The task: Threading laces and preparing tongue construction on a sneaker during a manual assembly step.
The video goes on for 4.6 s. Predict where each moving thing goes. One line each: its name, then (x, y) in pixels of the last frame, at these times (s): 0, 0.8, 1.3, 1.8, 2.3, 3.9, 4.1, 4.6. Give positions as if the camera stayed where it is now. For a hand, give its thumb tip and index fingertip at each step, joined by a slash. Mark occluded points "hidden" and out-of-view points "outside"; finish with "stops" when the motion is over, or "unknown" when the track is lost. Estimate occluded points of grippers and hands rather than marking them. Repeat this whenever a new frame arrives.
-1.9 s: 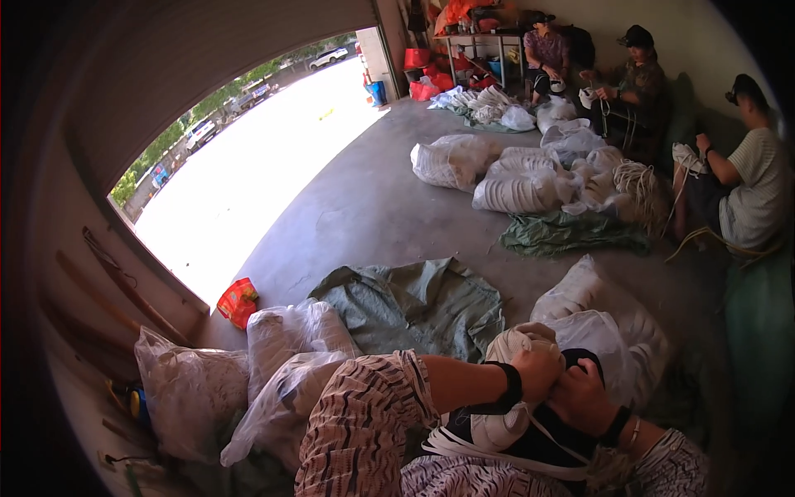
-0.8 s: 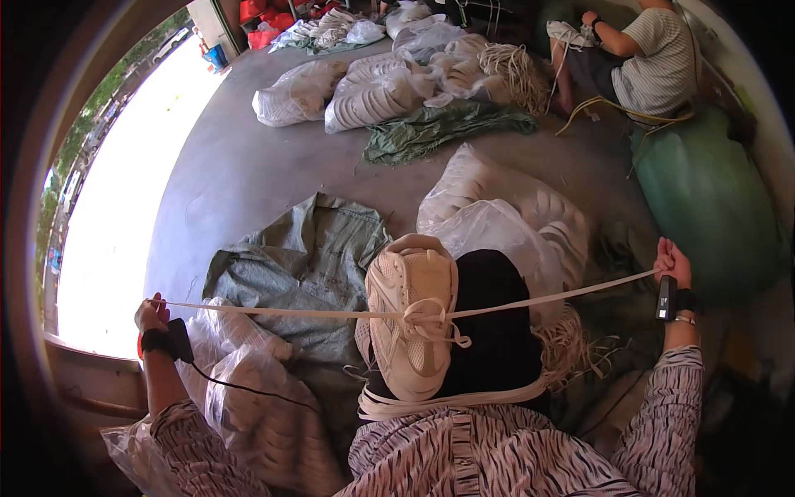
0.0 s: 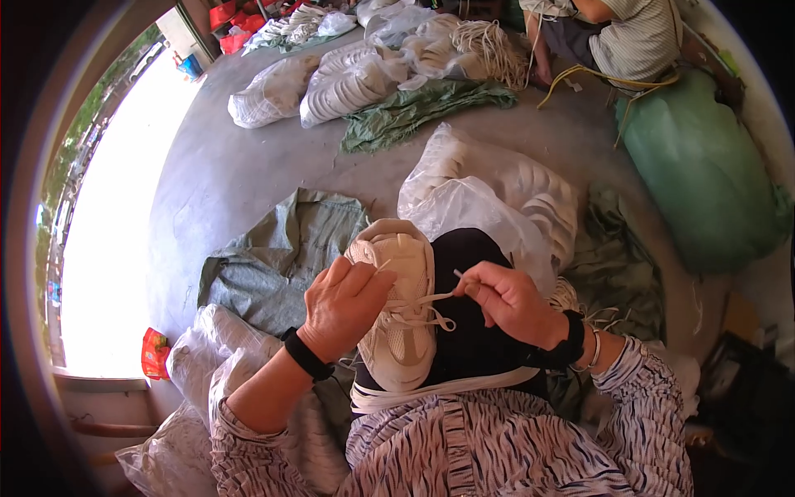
cream flat shoelace: (412, 307) (401, 307) (397, 304) (399, 306) (412, 308) (390, 299) (394, 303) (398, 300)
left hand: (377, 295)/(387, 279) (373, 323)/(365, 313) (364, 298)/(359, 297) (346, 281)/(345, 276) (392, 319)/(395, 303) (238, 261)/(236, 259) (262, 286)/(260, 283) (336, 283)/(336, 262)
right hand: (470, 291)/(464, 288) (492, 279)/(489, 273) (419, 312)/(427, 318) (447, 298)/(448, 286) (447, 296)/(445, 304) (453, 293)/(454, 287) (491, 302)/(491, 311) (453, 276)/(455, 272)

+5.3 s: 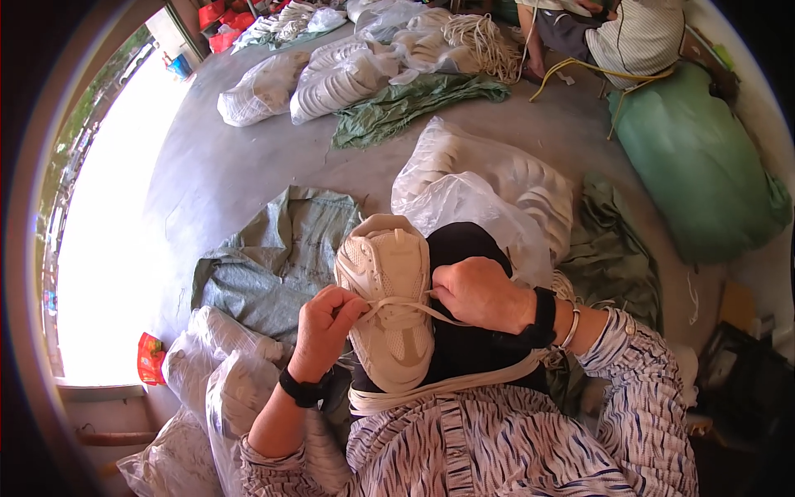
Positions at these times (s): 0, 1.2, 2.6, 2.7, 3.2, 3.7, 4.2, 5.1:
beige sneaker: (389, 303) (389, 318) (393, 333) (397, 336) (387, 305) stops
cream flat shoelace: (397, 304) (409, 308) (425, 292) (452, 288) (379, 289) (411, 302) (394, 287) (394, 294)
left hand: (358, 304)/(359, 310) (381, 292)/(385, 278) (421, 265)/(419, 253) (426, 270)/(425, 257) (168, 279)/(176, 267) (379, 309)/(386, 291) (363, 298)/(355, 298) (344, 310)/(337, 313)
right hand: (435, 294)/(445, 293) (432, 289)/(427, 285) (470, 266)/(445, 276) (476, 260)/(453, 276) (661, 182)/(655, 182) (441, 272)/(445, 276) (487, 233)/(488, 236) (457, 328)/(463, 324)

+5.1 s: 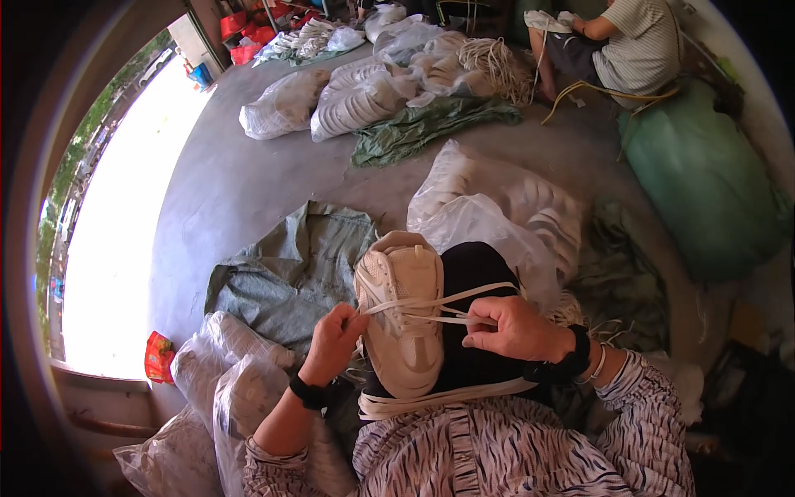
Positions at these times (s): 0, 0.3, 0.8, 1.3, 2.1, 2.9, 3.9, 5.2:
left hand: (360, 320)/(354, 323) (314, 272)/(316, 285) (228, 240)/(228, 255) (214, 251)/(220, 251) (265, 312)/(272, 322) (378, 312)/(380, 320) (387, 295)/(398, 284) (400, 293)/(395, 287)
right hand: (468, 340)/(475, 337) (470, 275)/(472, 273) (442, 319)/(437, 307) (436, 308)/(428, 303) (525, 285)/(518, 292) (452, 309)/(458, 307) (441, 299)/(438, 289) (441, 244)/(437, 252)

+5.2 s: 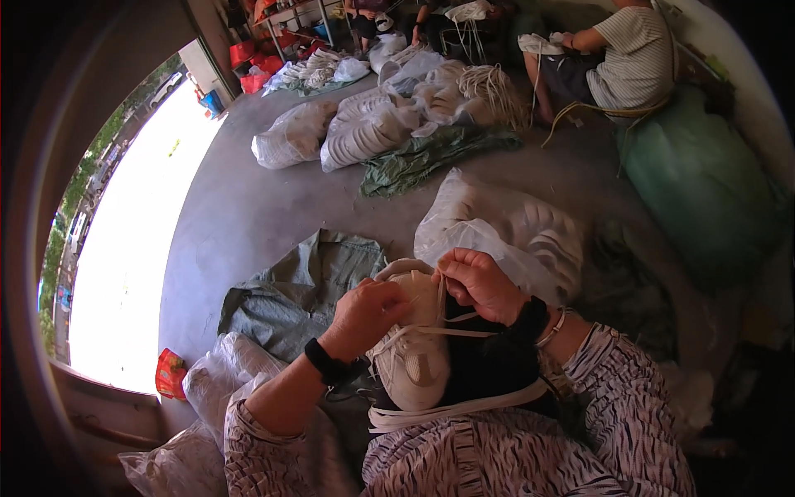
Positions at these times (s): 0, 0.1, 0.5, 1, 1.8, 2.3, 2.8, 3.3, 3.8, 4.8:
cream flat shoelace: (416, 331) (418, 327) (427, 330) (434, 328) (456, 333) (427, 328) (412, 333) (409, 335) (422, 330) (420, 323)
left hand: (406, 311)/(401, 305) (403, 311)/(399, 305) (410, 312)/(404, 307) (412, 313)/(422, 294) (438, 333)/(438, 330) (414, 298)/(412, 290) (402, 316)/(400, 310) (405, 317)/(404, 308) (404, 315)/(403, 306) (399, 323)/(394, 315)
right hand: (442, 264)/(439, 272) (441, 277)/(438, 283) (444, 300)/(432, 298) (444, 288)/(433, 285) (431, 301)/(428, 293) (442, 309)/(442, 305) (424, 311)/(425, 308) (420, 305)/(415, 293) (427, 306)/(419, 293) (467, 316)/(478, 314)

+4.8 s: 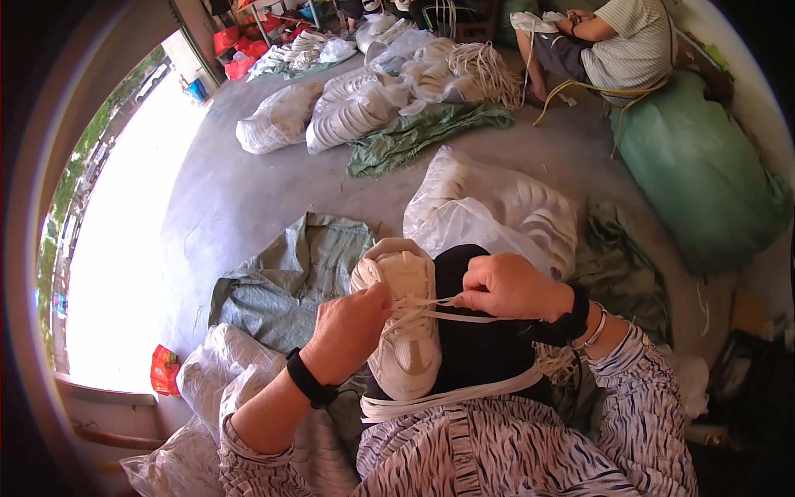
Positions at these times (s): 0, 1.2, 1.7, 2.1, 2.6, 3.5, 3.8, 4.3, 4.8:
left hand: (388, 310)/(383, 301) (244, 270)/(245, 249) (391, 312)/(388, 304) (389, 321)/(385, 311) (395, 315)/(392, 312) (371, 292)/(369, 293) (362, 275)/(360, 270) (353, 268)/(350, 265) (271, 268)/(271, 264)
right hand: (460, 301)/(471, 299) (461, 315)/(455, 309) (455, 343)/(451, 330) (454, 309)/(445, 292) (451, 292)/(458, 290) (455, 316)/(449, 306) (453, 312)/(451, 302) (451, 321)/(447, 315) (443, 285)/(442, 274)

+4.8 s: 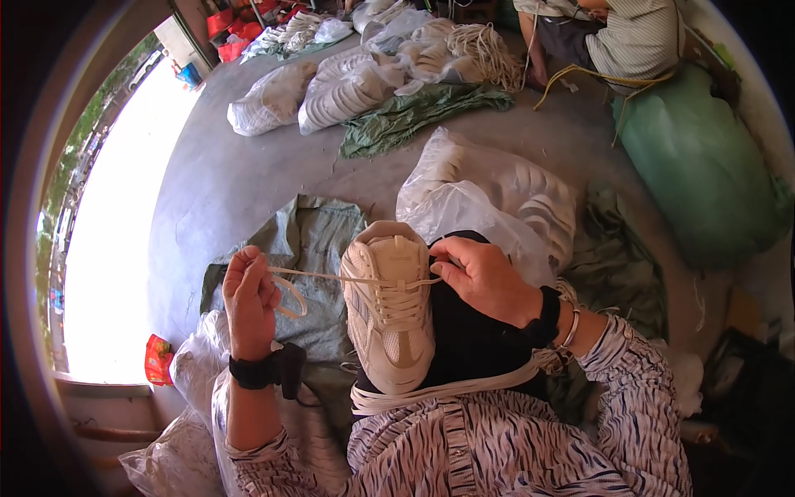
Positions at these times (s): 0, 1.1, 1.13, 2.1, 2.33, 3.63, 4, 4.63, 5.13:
cream flat shoelace: (393, 286) (388, 293) (388, 294) (388, 295) (391, 295) (383, 291) (369, 312) (392, 283) (391, 275)
left hand: (256, 257)/(256, 252) (318, 289)/(318, 273) (316, 291)/(313, 271) (351, 279)/(351, 287) (357, 297)/(359, 303) (375, 296)/(362, 294) (367, 299)/(366, 270) (408, 260)/(410, 244) (244, 237)/(267, 231)
right hand: (436, 273)/(435, 262) (426, 285)/(431, 283) (426, 284)/(431, 283) (426, 282)/(428, 277) (420, 280)/(422, 273) (386, 271)/(378, 281) (389, 287)/(380, 287) (426, 230)/(421, 226) (612, 183)/(601, 176)

